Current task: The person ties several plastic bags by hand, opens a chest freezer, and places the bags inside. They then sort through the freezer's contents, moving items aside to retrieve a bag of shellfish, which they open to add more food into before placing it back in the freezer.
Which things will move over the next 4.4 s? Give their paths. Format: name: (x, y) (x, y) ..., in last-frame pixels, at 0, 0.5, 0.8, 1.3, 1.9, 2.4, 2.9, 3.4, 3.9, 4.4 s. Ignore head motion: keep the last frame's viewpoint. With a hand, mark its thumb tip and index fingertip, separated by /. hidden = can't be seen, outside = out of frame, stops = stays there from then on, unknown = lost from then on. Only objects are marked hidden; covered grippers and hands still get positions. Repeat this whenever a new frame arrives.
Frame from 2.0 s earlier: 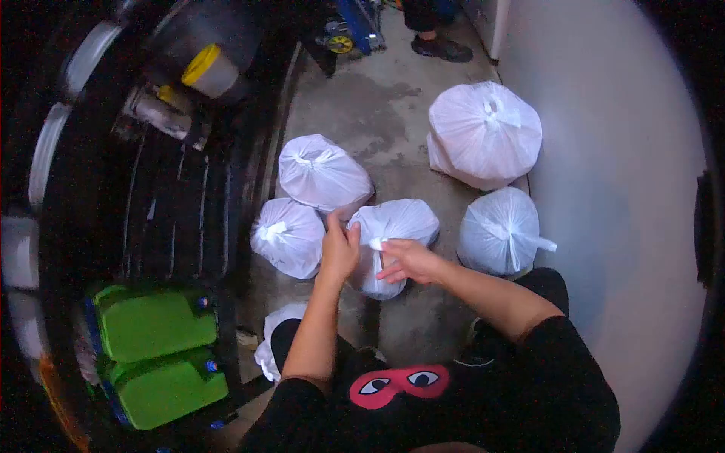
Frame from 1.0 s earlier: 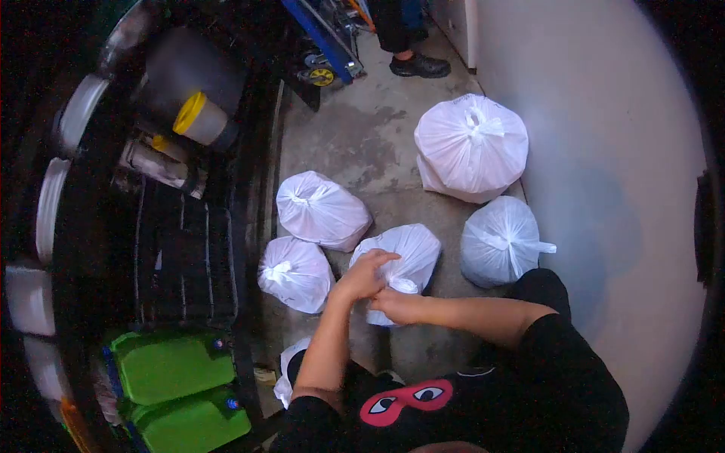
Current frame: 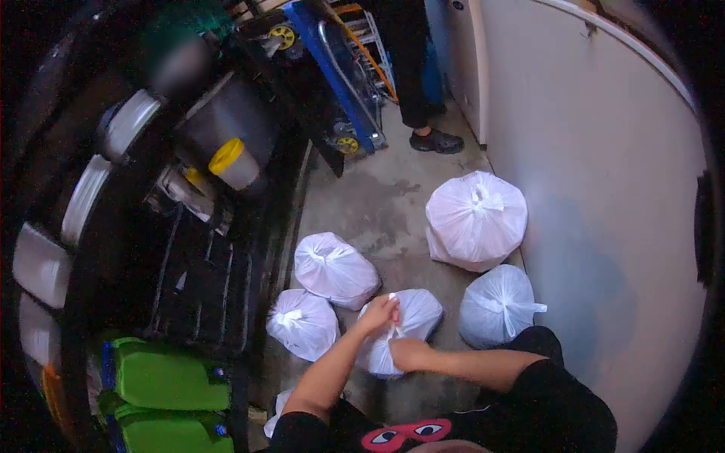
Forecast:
white plastic bag with knotted handles: (401, 326) (390, 329) (393, 331) (389, 336) (385, 332) (389, 333) (386, 334) stops
left hand: (401, 300)/(399, 311) (371, 313)/(376, 312) (374, 330)/(385, 330) (398, 338)/(400, 332) (387, 326)/(387, 317) (384, 332)/(389, 322) (379, 327)/(379, 325) (380, 330)/(381, 327) (382, 333)/(377, 327) (397, 348)/(393, 318)
right hand: (401, 357)/(397, 348) (385, 343)/(388, 339) (392, 336)/(395, 336) (391, 334)/(392, 332) (385, 325)/(381, 322) (396, 315)/(397, 314) (386, 327)/(391, 317) (388, 332)/(391, 326) (398, 337)/(400, 332) (404, 338)/(407, 337)

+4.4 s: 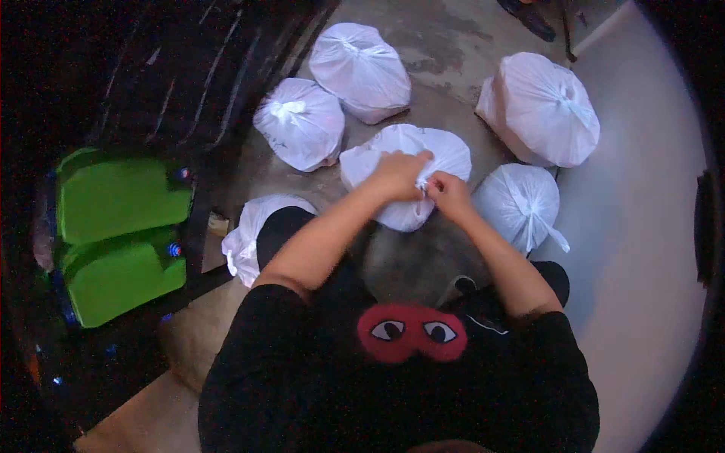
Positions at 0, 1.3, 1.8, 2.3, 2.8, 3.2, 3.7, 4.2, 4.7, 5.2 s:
white plastic bag with knotted handles: (406, 172) (342, 180) (387, 172) (468, 121) (491, 124) (491, 124) (491, 124) (491, 124) (491, 124) hidden
left hand: (417, 195)/(428, 157) (338, 190)/(334, 172) (364, 158)/(356, 142) (473, 99)/(446, 85) (451, 235)/(445, 219) (468, 159)/(463, 156) unknown
right hand: (428, 186)/(431, 186) (428, 231)/(429, 231) (435, 275)/(435, 275) (462, 315)/(462, 312) (616, 326)/(611, 316) unknown

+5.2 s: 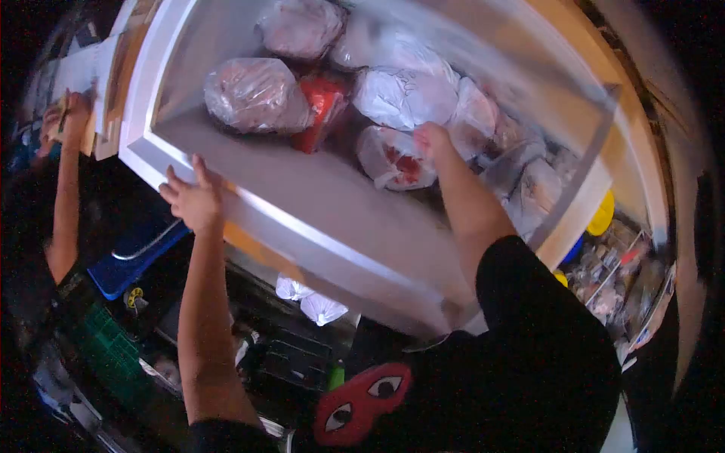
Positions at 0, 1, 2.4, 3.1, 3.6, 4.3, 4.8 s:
left hand: (199, 155)/(167, 170) (187, 187)/(180, 167) (192, 185)/(188, 163) (193, 178)/(177, 174) (191, 184)/(184, 169) stops
right hand: (422, 123)/(420, 125) (388, 117)/(398, 112) (389, 181)/(389, 166) (396, 187)/(398, 168) (410, 171)/(411, 161) (402, 167)/(403, 166) (370, 186)/(371, 183)

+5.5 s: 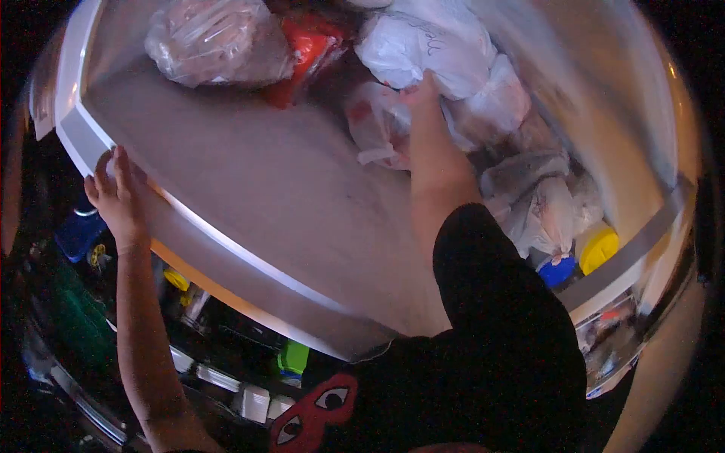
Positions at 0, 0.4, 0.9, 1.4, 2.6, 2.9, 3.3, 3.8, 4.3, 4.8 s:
white plastic bag with handwritten label: (421, 53) (420, 54) (421, 50) (422, 52) (406, 50) (402, 68) (384, 169) (401, 164) stops
left hand: (123, 169)/(120, 144) (123, 174)/(120, 147) (133, 165)/(119, 152) (126, 157)/(112, 152) (136, 152)/(112, 149) (127, 150)/(100, 156) (117, 156)/(99, 163) (117, 161)/(100, 164) (123, 177)/(97, 167) (110, 172)/(79, 177)
right hand: (424, 72)/(419, 73) (408, 74)/(429, 69) (412, 87)/(426, 81) (425, 82)/(437, 86) (397, 66)/(406, 45) (414, 69)/(425, 44) (401, 165)/(419, 132) (417, 184)/(431, 165) (418, 188)/(431, 168) (416, 186)/(435, 162)

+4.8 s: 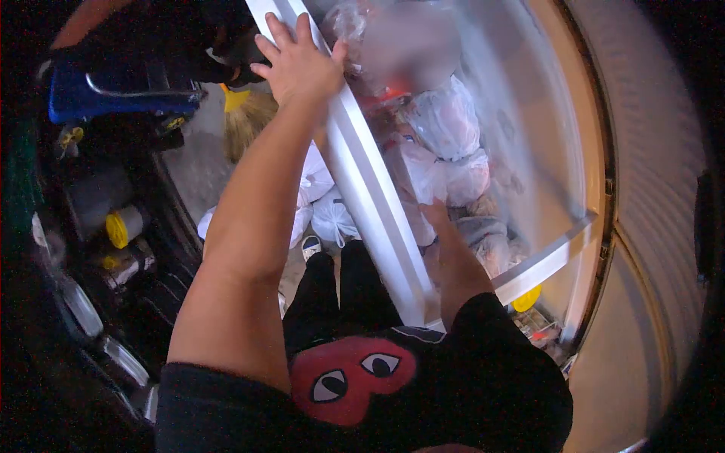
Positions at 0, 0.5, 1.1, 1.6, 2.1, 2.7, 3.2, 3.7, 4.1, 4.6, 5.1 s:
white plastic bag with handwritten label: (417, 185) (413, 188) (412, 186) (413, 185) (423, 177) (415, 177) (419, 173) (414, 182) (412, 180) (424, 185) (448, 143)
left hand: (338, 44)/(299, 15) (346, 50)/(306, 17) (350, 52)/(307, 19) (347, 53)/(308, 19) (359, 53)/(308, 32) (353, 54)/(309, 20) (348, 49)/(308, 20) (355, 55)/(313, 24) stops
right hand: (417, 206)/(431, 196) (414, 206)/(427, 199) (416, 206)/(426, 199) (416, 206)/(427, 198) (414, 205)/(429, 192) (419, 207)/(433, 198) (417, 209)/(429, 199) (418, 210)/(430, 194) (412, 209)/(427, 189) (441, 181)/(444, 173) (456, 142)/(462, 137)

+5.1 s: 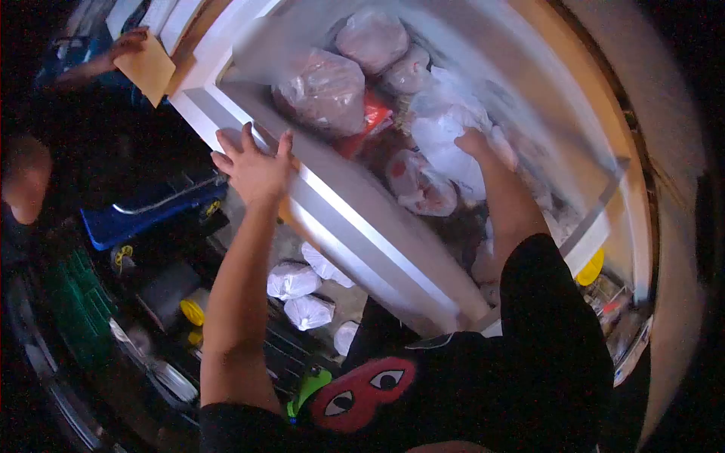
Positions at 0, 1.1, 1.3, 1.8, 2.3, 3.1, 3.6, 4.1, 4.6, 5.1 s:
left hand: (289, 137)/(246, 126) (287, 137)/(246, 125) (286, 136)/(244, 122) (280, 126)/(227, 120) (467, 318)/(478, 295) (463, 303)/(473, 272) (454, 329)/(438, 312) (415, 291)/(362, 294) (412, 286)/(358, 291) (387, 290)/(346, 298)
right hand: (456, 140)/(462, 130) (412, 179)/(419, 162) (424, 200)/(424, 189) (501, 316)/(531, 308) (501, 324)/(532, 315) (500, 325)/(529, 312) (504, 327)/(535, 316) (509, 331)/(539, 319) (572, 279)/(579, 268) (571, 282)/(581, 269)

